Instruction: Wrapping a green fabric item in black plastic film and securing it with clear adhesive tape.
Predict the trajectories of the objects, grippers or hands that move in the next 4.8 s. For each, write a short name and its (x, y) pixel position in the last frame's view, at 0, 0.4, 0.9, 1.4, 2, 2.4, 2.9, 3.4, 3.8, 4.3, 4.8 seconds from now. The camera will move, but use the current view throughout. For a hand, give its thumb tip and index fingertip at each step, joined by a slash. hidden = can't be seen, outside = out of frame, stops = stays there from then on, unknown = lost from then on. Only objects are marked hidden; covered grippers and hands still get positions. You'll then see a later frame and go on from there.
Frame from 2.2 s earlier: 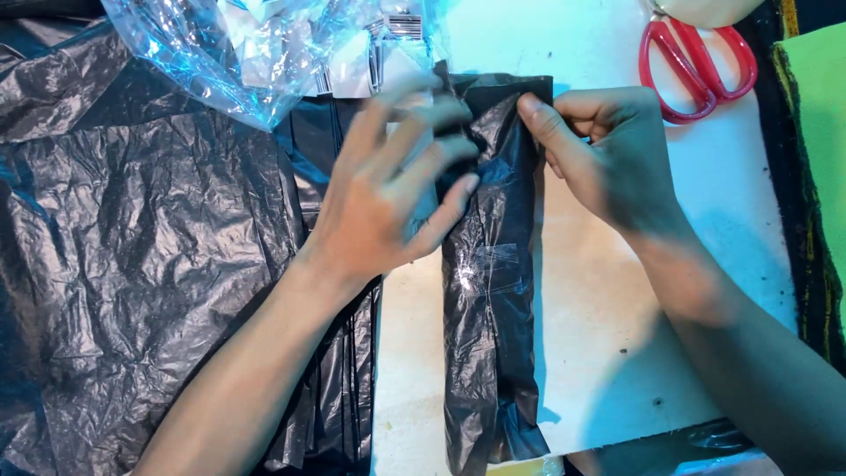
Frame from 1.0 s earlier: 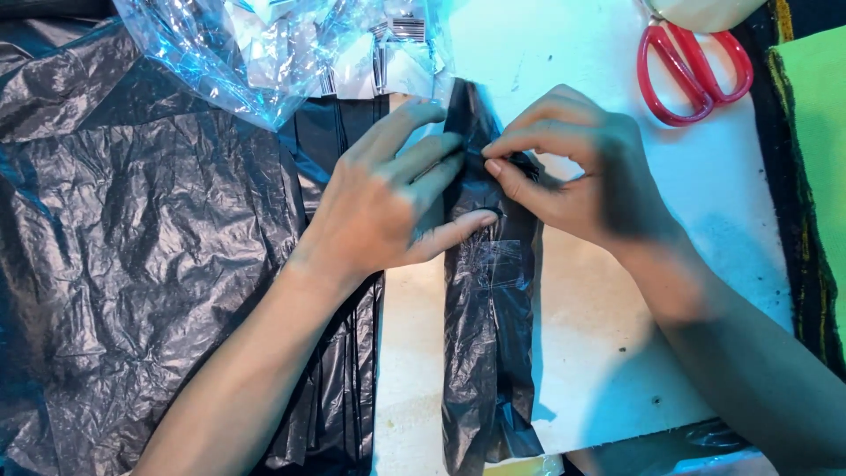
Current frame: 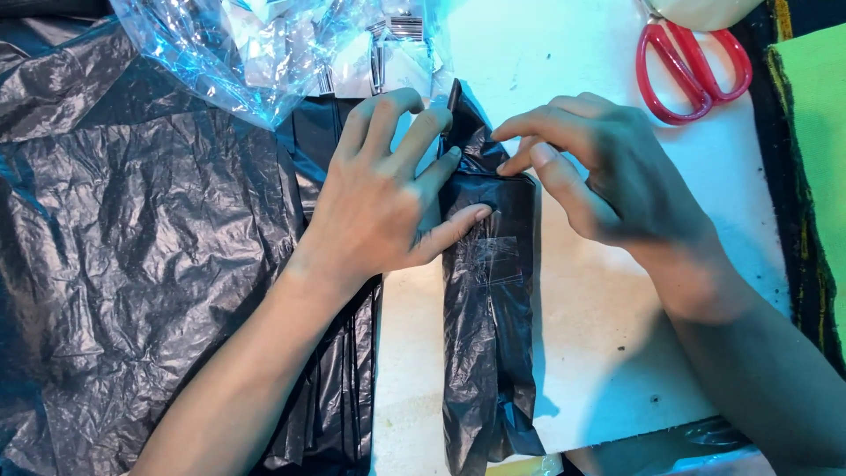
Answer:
left hand: (489, 211)/(449, 151) (485, 210)/(469, 153) (485, 208)/(462, 139) (483, 206)/(460, 113) (490, 208)/(484, 113) (489, 206)/(445, 161) (486, 197)/(448, 167) (485, 196)/(437, 168) (480, 198)/(435, 176) (480, 199)/(430, 180) (480, 203)/(429, 181)
right hand: (531, 155)/(499, 138) (533, 153)/(507, 138) (525, 149)/(503, 154) (505, 168)/(512, 184) (509, 172)/(505, 179) (506, 168)/(516, 190) (512, 171)/(469, 137) (486, 121)/(480, 73) (468, 150)/(448, 110) (493, 146)/(463, 149) (515, 170)/(495, 151)

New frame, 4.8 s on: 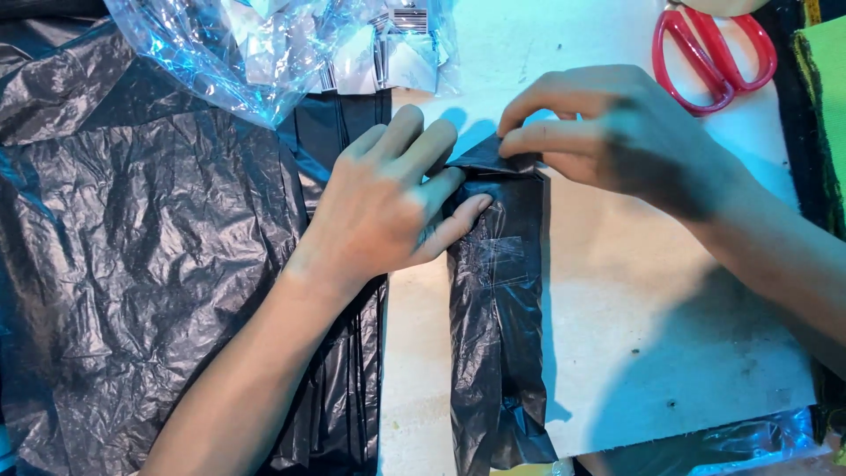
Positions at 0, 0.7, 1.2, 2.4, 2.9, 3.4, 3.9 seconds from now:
black plastic-wrapped package: (497, 294) (497, 295) (494, 272) (489, 283) (488, 279) (488, 239) (490, 254)
left hand: (491, 198)/(438, 175) (487, 194)/(456, 173) (460, 149)/(475, 124) (458, 142)/(468, 125) (462, 143)/(466, 126) (448, 133)/(457, 106) (445, 137)/(467, 114)
right hand: (528, 163)/(507, 144) (506, 166)/(481, 121) (506, 138)/(502, 115) (482, 126)/(487, 120) (504, 161)/(508, 144) (499, 118)/(476, 88) (504, 161)/(480, 137)

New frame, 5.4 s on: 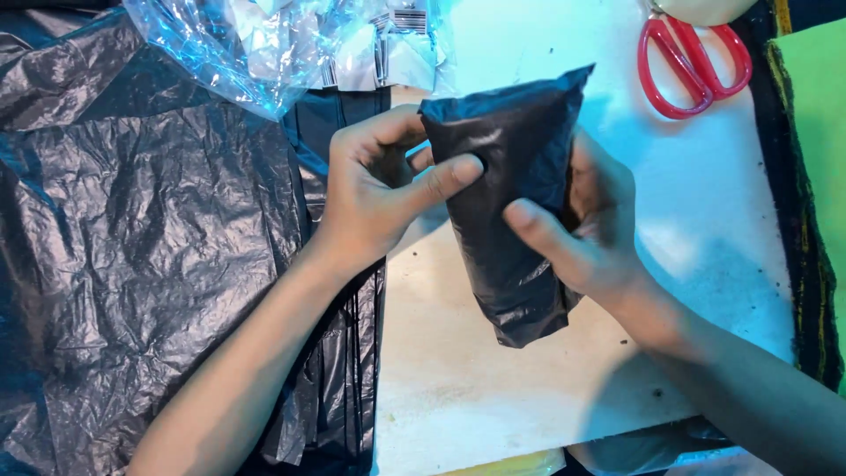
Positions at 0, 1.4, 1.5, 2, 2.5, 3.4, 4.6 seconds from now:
black plastic-wrapped package: (510, 212) (441, 237) (441, 234) (440, 240) (439, 248) (456, 242) (446, 267)
left hand: (466, 166)/(465, 148) (445, 135)/(466, 141) (445, 135)/(466, 140) (453, 145)/(480, 150) (458, 154)/(476, 164) (473, 157)/(448, 169) (459, 176)/(500, 184)
right hand: (512, 204)/(511, 126) (546, 141)/(539, 124) (543, 140)/(537, 118) (538, 140)/(541, 145) (528, 183)/(517, 144) (491, 209)/(496, 145) (537, 175)/(526, 185)

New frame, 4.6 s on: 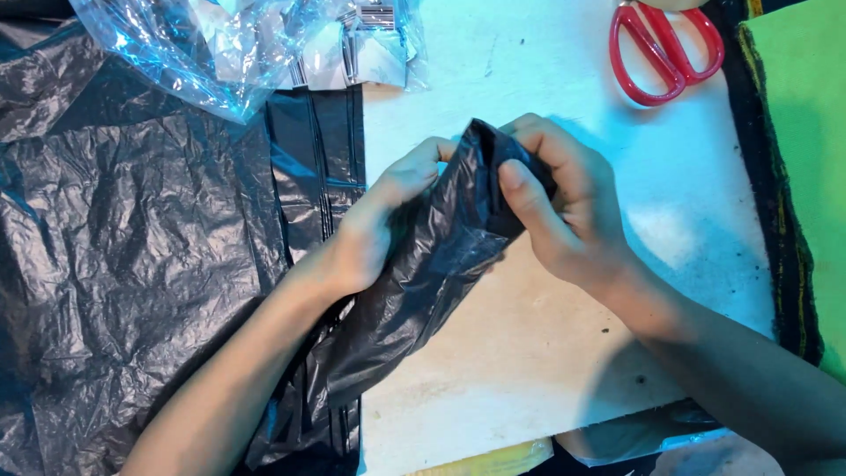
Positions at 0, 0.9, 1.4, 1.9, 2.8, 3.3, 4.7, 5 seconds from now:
black plastic-wrapped package: (423, 264) (423, 240) (417, 235) (447, 222) (390, 95) (386, 85) (389, 90) (393, 94)
left hand: (430, 174)/(474, 180) (435, 150)/(461, 130) (422, 153)/(437, 122) (431, 143)/(429, 121) (269, 98)/(255, 119) (260, 100)/(249, 121) (256, 120)/(244, 136) (251, 119)/(242, 132)
right hand: (508, 170)/(501, 180) (431, 244)/(440, 187) (443, 226)/(438, 177) (448, 236)/(445, 150) (518, 124)/(541, 143) (589, 75)/(572, 117) (549, 167)/(531, 126) (531, 176)/(534, 149)

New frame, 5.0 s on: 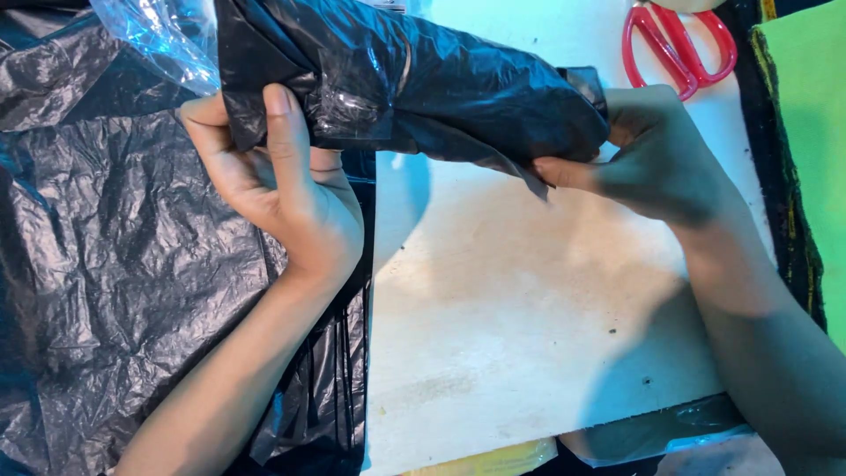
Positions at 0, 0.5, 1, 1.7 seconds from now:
black plastic-wrapped package: (406, 87) (391, 75) (392, 75) (454, 127)
left hand: (267, 107)/(257, 121) (250, 101)/(239, 121) (252, 103)/(244, 116) (360, 123)/(343, 101)
right hand: (540, 173)/(543, 145) (538, 145)/(570, 132) (557, 122)/(577, 100) (510, 196)/(526, 116)

